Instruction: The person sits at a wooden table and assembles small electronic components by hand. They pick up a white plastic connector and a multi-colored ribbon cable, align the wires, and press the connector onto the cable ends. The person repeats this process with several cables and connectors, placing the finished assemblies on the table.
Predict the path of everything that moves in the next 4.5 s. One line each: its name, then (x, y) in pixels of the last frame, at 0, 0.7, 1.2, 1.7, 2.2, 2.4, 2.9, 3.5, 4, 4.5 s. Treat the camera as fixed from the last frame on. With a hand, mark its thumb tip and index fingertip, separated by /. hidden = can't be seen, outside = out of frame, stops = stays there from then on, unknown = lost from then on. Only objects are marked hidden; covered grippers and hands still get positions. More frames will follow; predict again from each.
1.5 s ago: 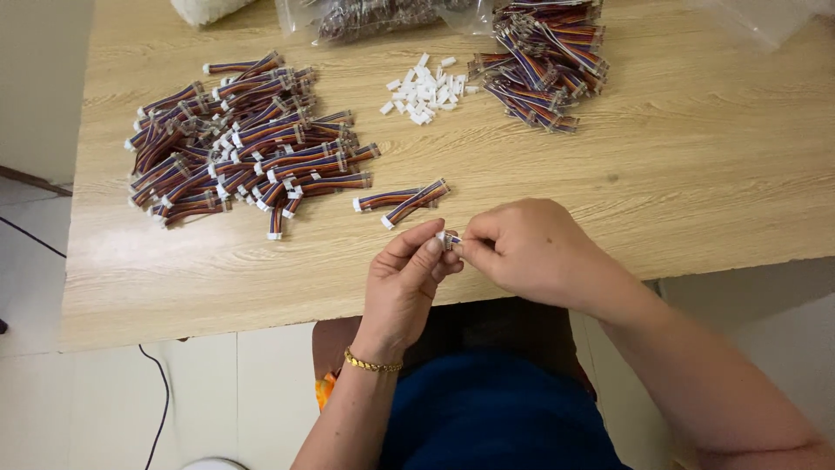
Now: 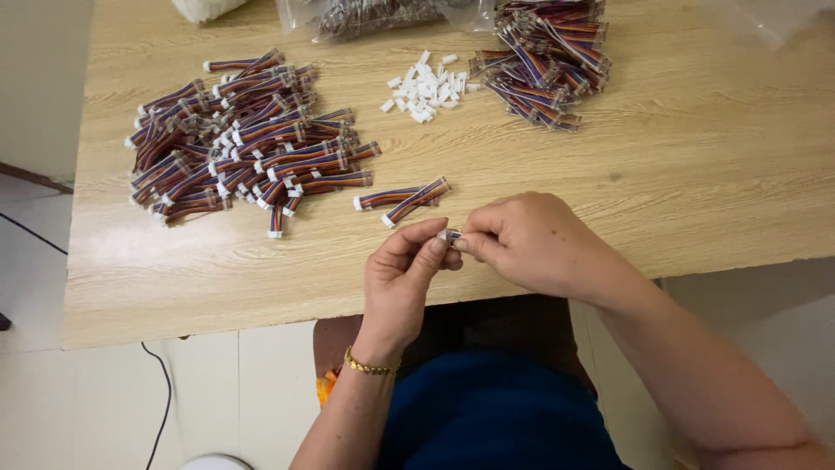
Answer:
right hand: (467, 239)/(476, 254) (465, 227)/(470, 232) (464, 225)/(466, 232) (462, 231)/(462, 232) (461, 229)/(461, 228) (464, 229)/(462, 233) (460, 226)/(462, 233) (462, 229)/(465, 234) (453, 231)/(454, 234) (465, 233)/(464, 240)

